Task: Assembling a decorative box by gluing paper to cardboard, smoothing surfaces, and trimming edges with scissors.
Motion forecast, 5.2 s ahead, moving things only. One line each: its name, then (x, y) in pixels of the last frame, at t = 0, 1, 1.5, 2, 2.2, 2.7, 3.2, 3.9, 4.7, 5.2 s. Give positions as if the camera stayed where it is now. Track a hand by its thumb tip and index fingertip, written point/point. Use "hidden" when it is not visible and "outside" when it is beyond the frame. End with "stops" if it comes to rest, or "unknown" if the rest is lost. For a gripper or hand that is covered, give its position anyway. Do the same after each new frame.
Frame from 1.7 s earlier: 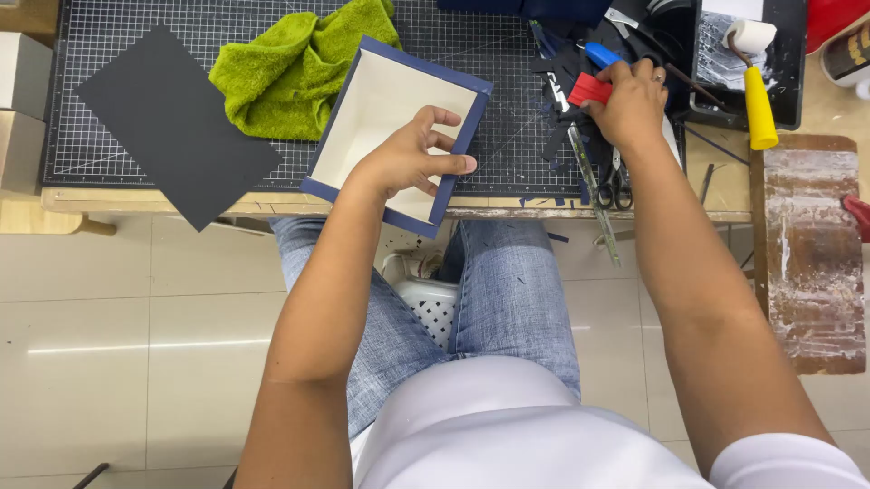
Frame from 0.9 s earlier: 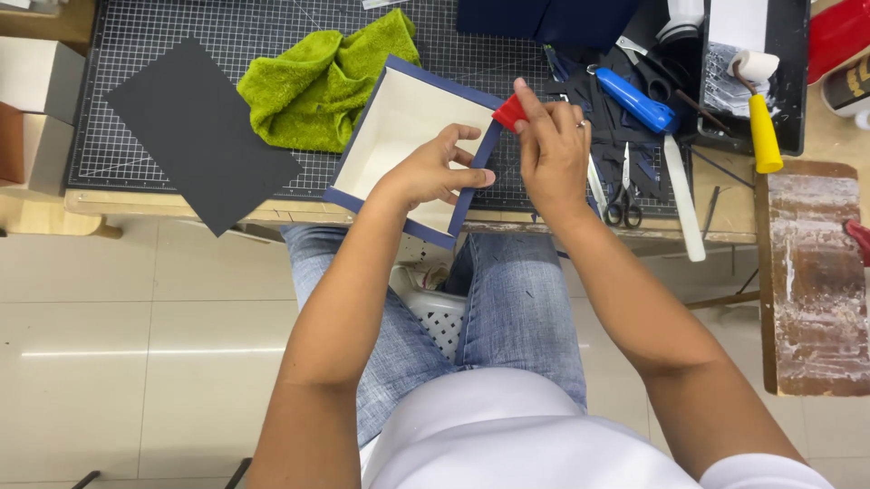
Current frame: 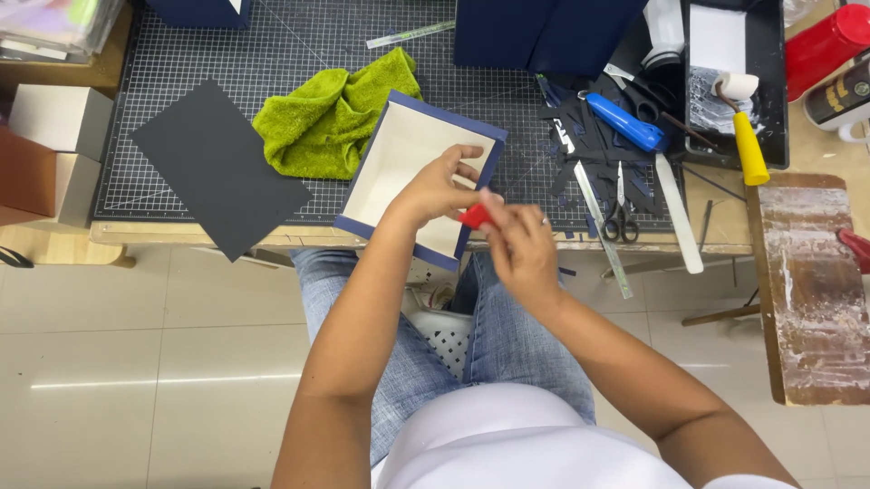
red plastic squeegee: (480, 216) (537, 198) (589, 159) (586, 166) stops
right hand: (484, 229)/(482, 196) (532, 206)/(542, 167) (590, 170)/(623, 125) (529, 192)/(534, 162) (527, 193)/(526, 171) (526, 195)/(523, 181) (526, 195)/(520, 186) stops

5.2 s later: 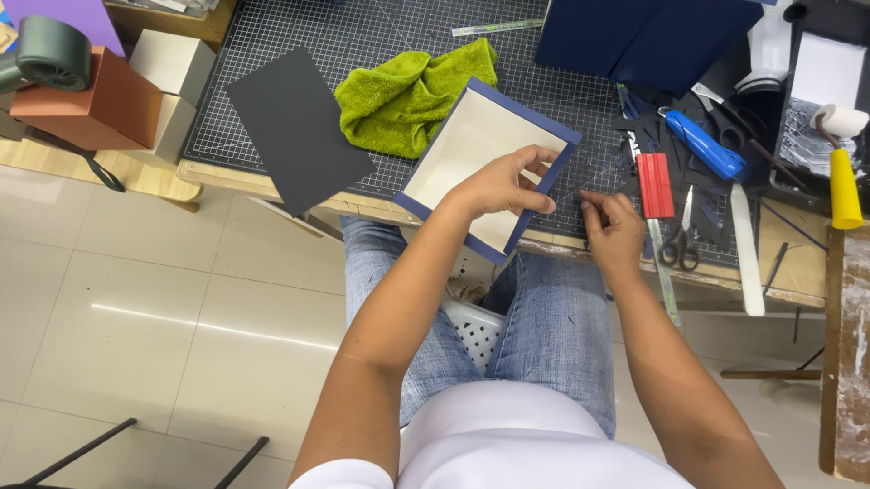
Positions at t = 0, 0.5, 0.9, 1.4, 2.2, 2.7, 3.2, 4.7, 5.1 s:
open blue box with white interior: (488, 168) (488, 169) (488, 168) (488, 168) (489, 168) (494, 170) (499, 170) (523, 166) (515, 140)
left hand: (554, 210)/(558, 163) (555, 210)/(560, 164) (554, 210)/(559, 164) (554, 209)/(560, 164) (556, 211)/(561, 164) (556, 222)/(567, 173) (550, 223)/(570, 180) (511, 231)/(563, 191) (507, 195)/(549, 135)
right hand: (585, 204)/(581, 195) (585, 204)/(580, 195) (585, 204)/(582, 195) (586, 205)/(581, 196) (585, 204)/(581, 196) (585, 204)/(583, 199) (588, 205)/(584, 194) (570, 137)/(584, 119) (561, 126)/(579, 108)

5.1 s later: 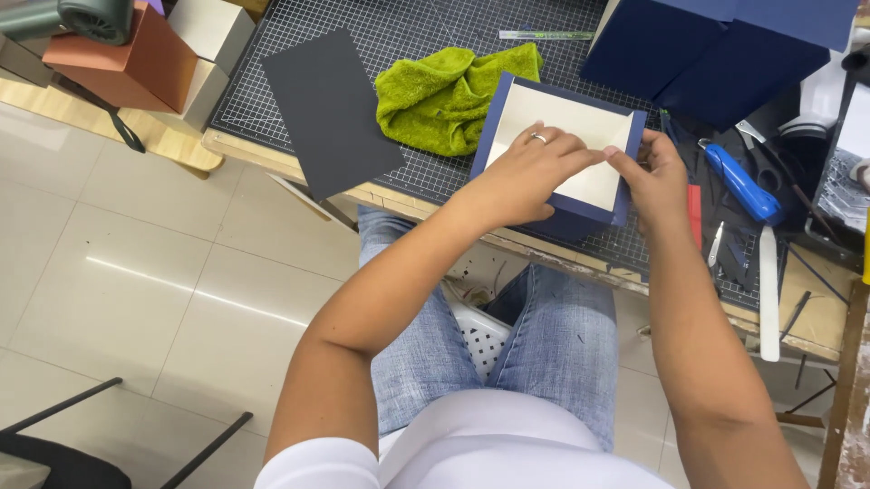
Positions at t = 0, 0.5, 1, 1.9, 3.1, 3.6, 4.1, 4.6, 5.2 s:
left hand: (543, 212)/(597, 158) (567, 206)/(567, 210) (578, 212)/(575, 212) (583, 208)/(577, 206) (583, 211)/(580, 204) (585, 207)/(573, 207) (586, 207)/(580, 200) stops
right hand: (605, 148)/(625, 132) (607, 144)/(625, 133) (606, 149)/(623, 138) (608, 146)/(626, 135) (610, 146)/(628, 136) (654, 159)/(662, 155) (600, 212)/(588, 213) (607, 213)/(592, 214) (603, 208)/(595, 210)

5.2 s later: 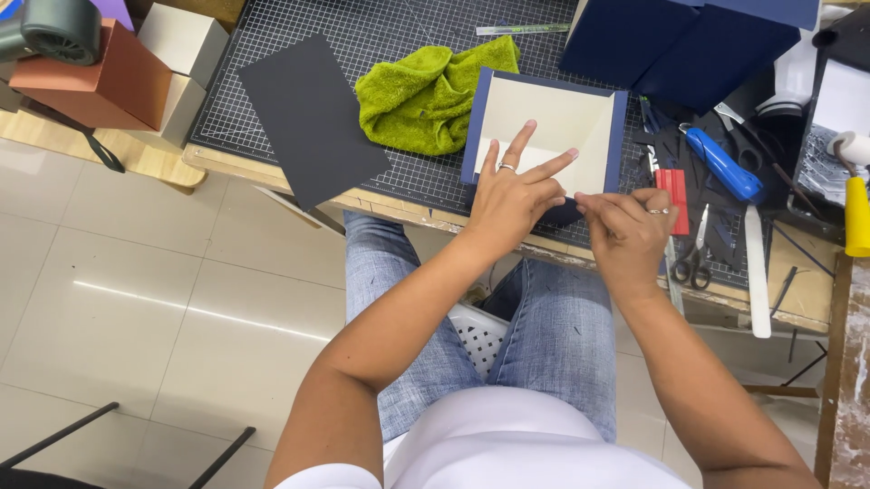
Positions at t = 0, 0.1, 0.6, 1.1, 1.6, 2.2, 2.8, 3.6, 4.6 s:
left hand: (567, 201)/(562, 196) (568, 200)/(561, 197) (565, 203)/(558, 201) (543, 197)/(536, 193) (531, 195)/(523, 192) (523, 191)/(518, 179) (513, 193)/(507, 183) (492, 188)/(486, 177) (491, 188)/(484, 175)
right hand: (585, 199)/(578, 202) (585, 200)/(578, 202) (591, 201)/(582, 201) (588, 201)/(582, 203) (556, 198)/(558, 198) (534, 191)/(538, 190) (518, 189)/(520, 186) (509, 192)/(506, 185) (581, 204)/(594, 195)

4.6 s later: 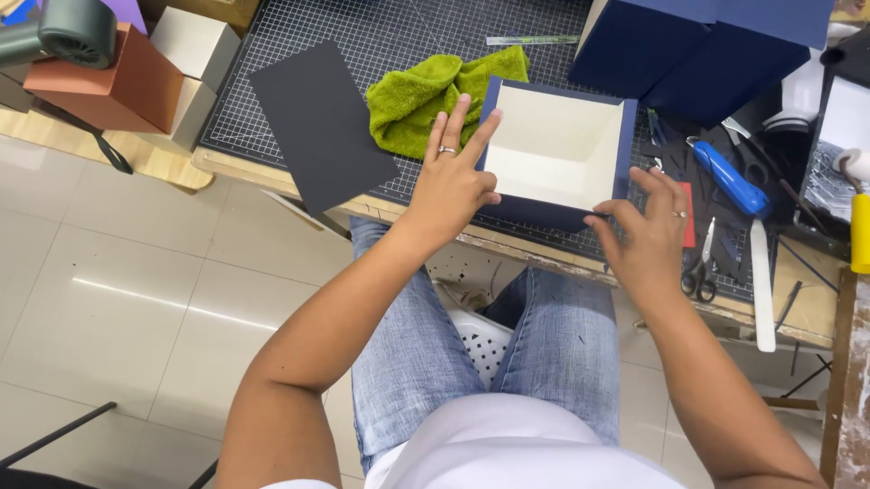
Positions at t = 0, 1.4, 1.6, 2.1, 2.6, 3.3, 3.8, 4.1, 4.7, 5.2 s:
open blue box with white interior: (556, 153) (557, 154) (556, 152) (556, 152) (556, 152) (547, 154) (549, 157) (550, 153) (540, 141) (546, 144)
white bone folder: (761, 284) (761, 284) (761, 284) (761, 284) (765, 265) (727, 235) (559, 252) (674, 179) (623, 218) (595, 214)
left hand: (500, 198)/(493, 186) (523, 196)/(522, 137) (465, 73)/(452, 40) (414, 88)/(397, 87) unknown
right hand: (589, 217)/(602, 208) (595, 217)/(601, 211) (594, 219)/(611, 165) (698, 159)/(696, 162) (761, 249)/(773, 248) (730, 257)/(732, 248) (583, 274)/(569, 241) (669, 205)/(672, 173) (618, 239)/(626, 203) (591, 231)/(592, 206)

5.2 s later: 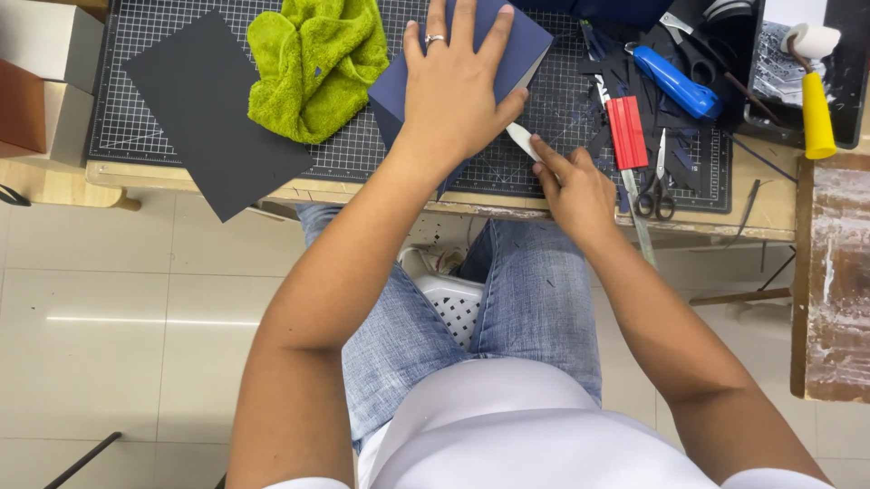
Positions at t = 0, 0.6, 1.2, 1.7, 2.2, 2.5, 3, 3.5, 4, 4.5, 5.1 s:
white bone folder: (536, 151) (525, 141) (524, 135) (525, 125) (521, 133) (512, 152) (527, 127) (510, 149) (501, 158) (499, 160) (512, 142)
right hand: (538, 169)/(535, 142) (530, 165)/(524, 137) (526, 161)/(521, 133) (531, 141)/(527, 118) (527, 147)/(523, 121) (526, 166)/(520, 136) (534, 158)/(526, 128) (520, 175)/(510, 146) (516, 174)/(510, 144) (517, 168)/(510, 141) (523, 157)/(516, 131)

